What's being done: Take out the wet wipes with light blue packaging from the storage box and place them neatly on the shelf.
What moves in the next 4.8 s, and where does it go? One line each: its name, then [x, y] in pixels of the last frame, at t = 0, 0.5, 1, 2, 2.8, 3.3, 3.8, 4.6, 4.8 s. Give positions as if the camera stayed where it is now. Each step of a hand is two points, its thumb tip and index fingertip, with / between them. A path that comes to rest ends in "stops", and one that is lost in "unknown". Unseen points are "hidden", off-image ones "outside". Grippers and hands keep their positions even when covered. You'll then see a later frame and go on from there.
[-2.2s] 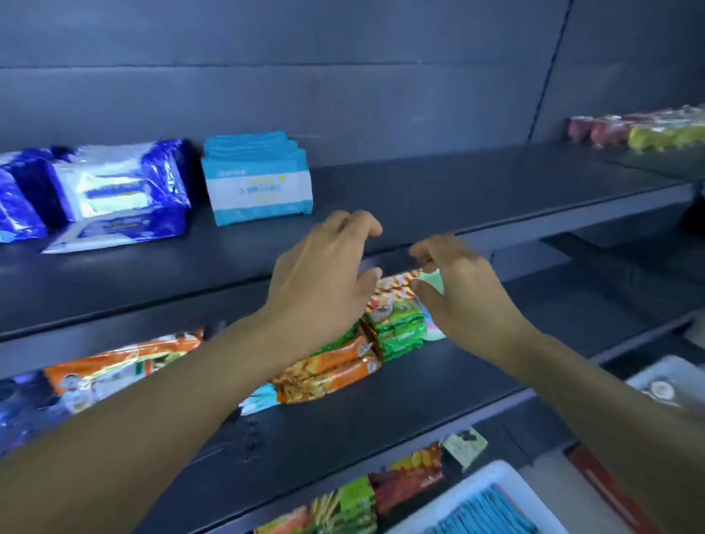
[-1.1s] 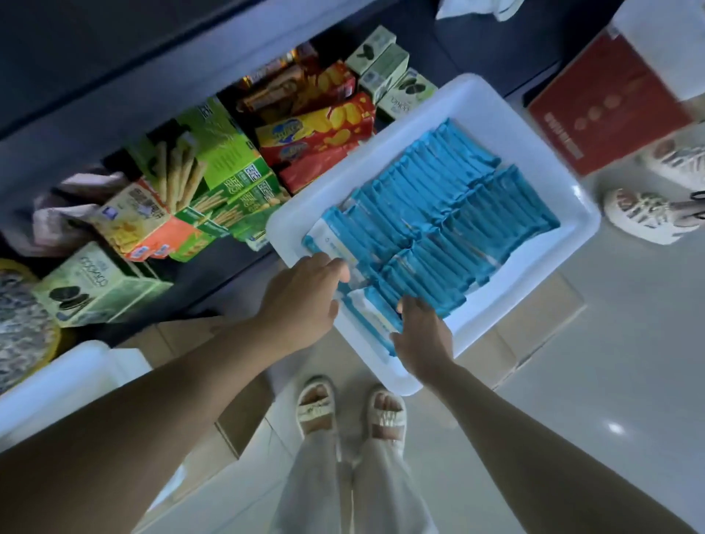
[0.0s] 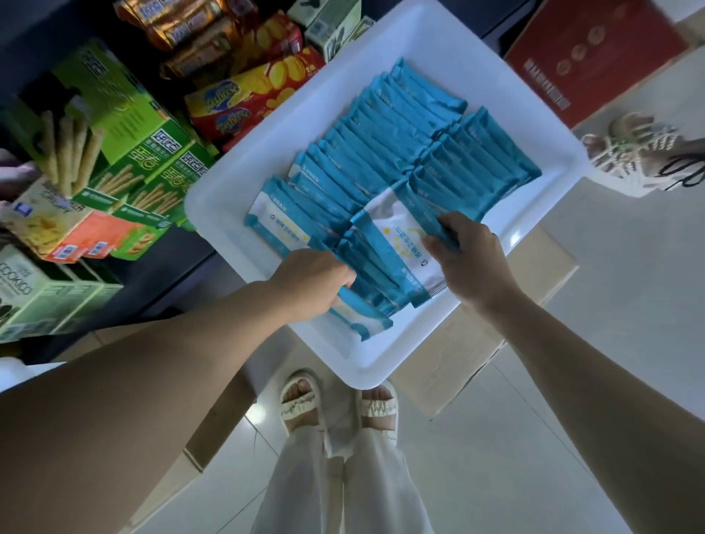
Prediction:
light blue wet wipes pack: [355, 308] outside hidden hidden hidden hidden hidden hidden hidden
light blue wet wipes pack: [405, 242] outside hidden hidden hidden hidden hidden hidden hidden
left hand: [330, 284]/[338, 285] [154, 18]/[141, 15] unknown
right hand: [427, 231]/[431, 232] outside unknown

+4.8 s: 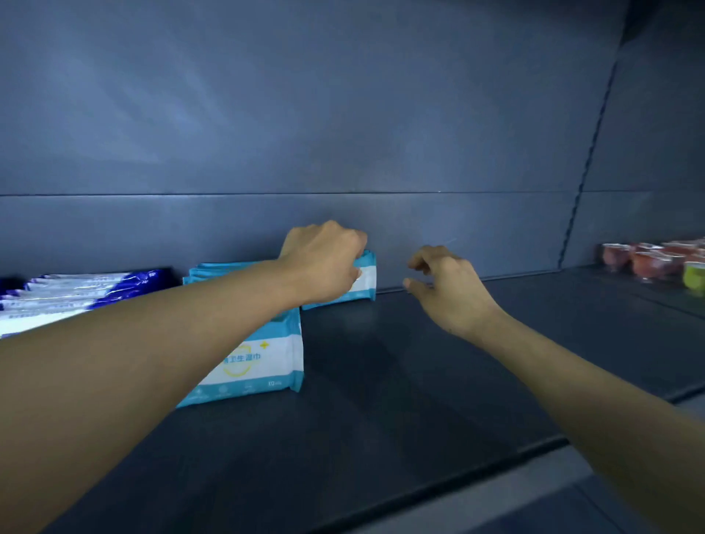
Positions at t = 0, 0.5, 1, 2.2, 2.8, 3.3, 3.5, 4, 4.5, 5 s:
light blue wet wipes pack: hidden hidden hidden outside outside outside outside [399, 348] [349, 288] [337, 287]
light blue wet wipes pack: hidden hidden hidden outside outside outside outside [555, 356] [437, 285] [396, 296]
left hand: [357, 261]/[354, 252] outside outside outside outside outside outside [380, 322]/[385, 316] [342, 270]/[345, 267] [335, 283]/[328, 261]
right hand: [405, 278]/[410, 266] outside outside outside outside outside outside [603, 360]/[595, 347] [445, 275]/[452, 275] [419, 280]/[410, 275]

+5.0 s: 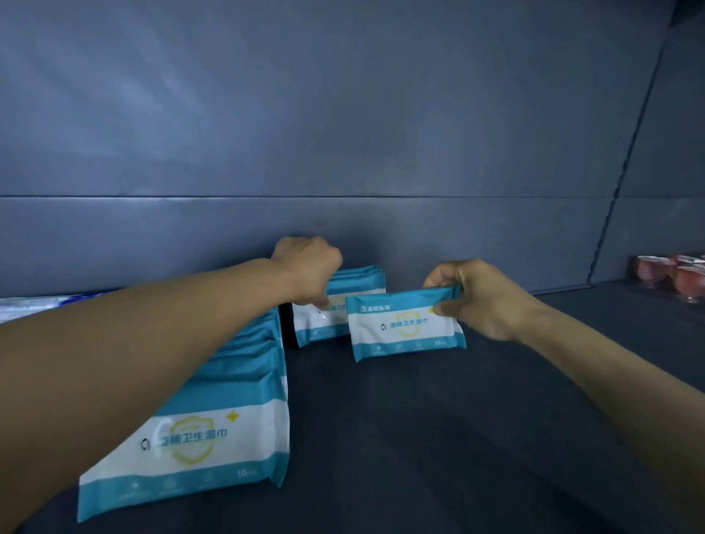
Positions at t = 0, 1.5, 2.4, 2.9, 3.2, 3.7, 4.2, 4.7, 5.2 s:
light blue wet wipes pack: [405, 323] [342, 311] stops
left hand: [332, 305]/[324, 279] [322, 275]/[321, 268] outside outside outside outside outside outside outside
right hand: [436, 306]/[425, 300] [410, 306]/[415, 274] outside unknown

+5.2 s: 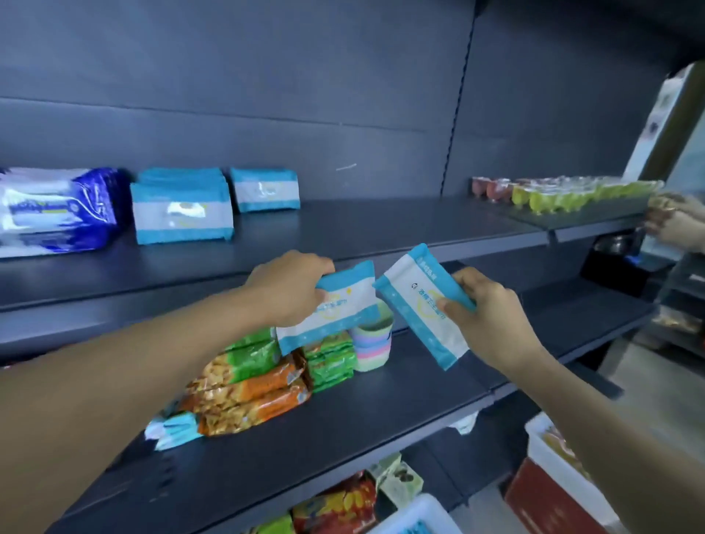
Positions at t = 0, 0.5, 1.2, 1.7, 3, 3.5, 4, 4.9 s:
light blue wet wipes pack: [328, 307] [284, 187] [270, 187] [251, 188] hidden hidden hidden hidden
light blue wet wipes pack: [426, 305] [366, 196] [331, 191] [285, 195] [269, 195] stops
left hand: [328, 289]/[332, 284] [282, 173]/[284, 172] [265, 187]/[262, 172] [236, 168]/[245, 171] [251, 190]/[243, 176] [251, 188]/[241, 174] [254, 169]/[250, 154] [369, 386]/[364, 380]
right hand: [440, 295]/[447, 295] [374, 188]/[382, 187] [346, 189]/[340, 185] [293, 188]/[285, 182] [290, 213]/[297, 177] [296, 202]/[305, 179] [307, 190]/[311, 171] [404, 404]/[409, 393]

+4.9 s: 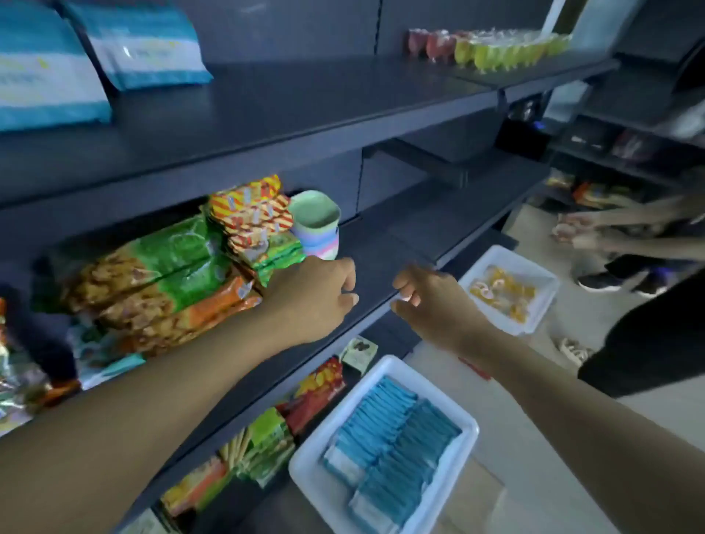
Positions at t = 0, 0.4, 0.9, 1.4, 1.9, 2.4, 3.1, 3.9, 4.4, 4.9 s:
light blue wet wipes pack: hidden hidden hidden hidden [385, 508] [385, 507] [362, 427] [220, 61] [165, 63] [131, 57]
light blue wet wipes pack: hidden hidden hidden [377, 505] [406, 477] [397, 475] [419, 381] [360, 53] [264, 32] [194, 66]
left hand: [359, 289]/[351, 284] [356, 468]/[355, 455] [348, 498]/[348, 486] [353, 493]/[354, 480] [364, 494]/[372, 480] [368, 508]/[374, 496] [353, 412]/[355, 409] [175, 32]/[194, 30] [122, 27]/[135, 31] [129, 33]/[123, 21]
right hand: [393, 298]/[394, 286] [423, 482]/[416, 471] [390, 523]/[387, 507] [379, 532]/[379, 512] [428, 479]/[425, 475] [402, 476]/[414, 464] [428, 378]/[439, 382] [375, 42]/[384, 40] [271, 25]/[279, 26] [201, 48]/[190, 45]

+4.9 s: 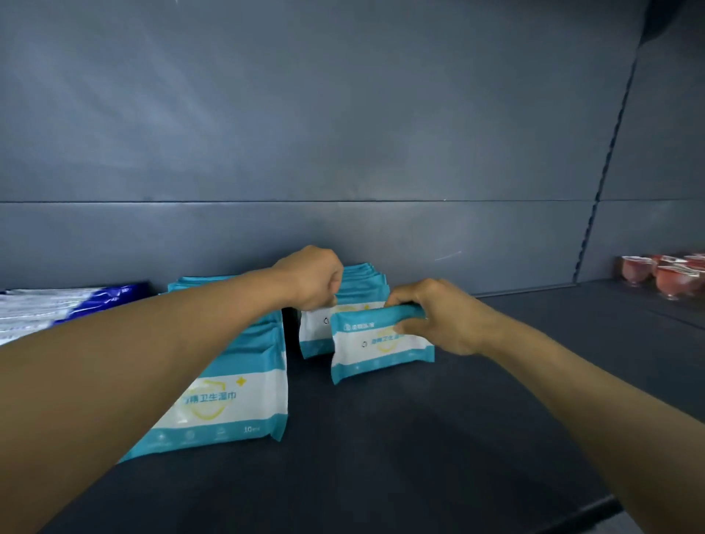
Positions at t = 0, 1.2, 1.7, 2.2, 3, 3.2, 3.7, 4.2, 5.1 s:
light blue wet wipes pack: [382, 341] [353, 323] [351, 324] [369, 331] hidden hidden hidden hidden hidden
left hand: [330, 299]/[329, 296] [323, 335]/[320, 289] [326, 331]/[324, 280] [377, 313]/[369, 288] outside outside outside outside outside
right hand: [394, 325]/[384, 320] [377, 333]/[395, 292] [380, 337]/[395, 291] [441, 318]/[443, 285] outside unknown

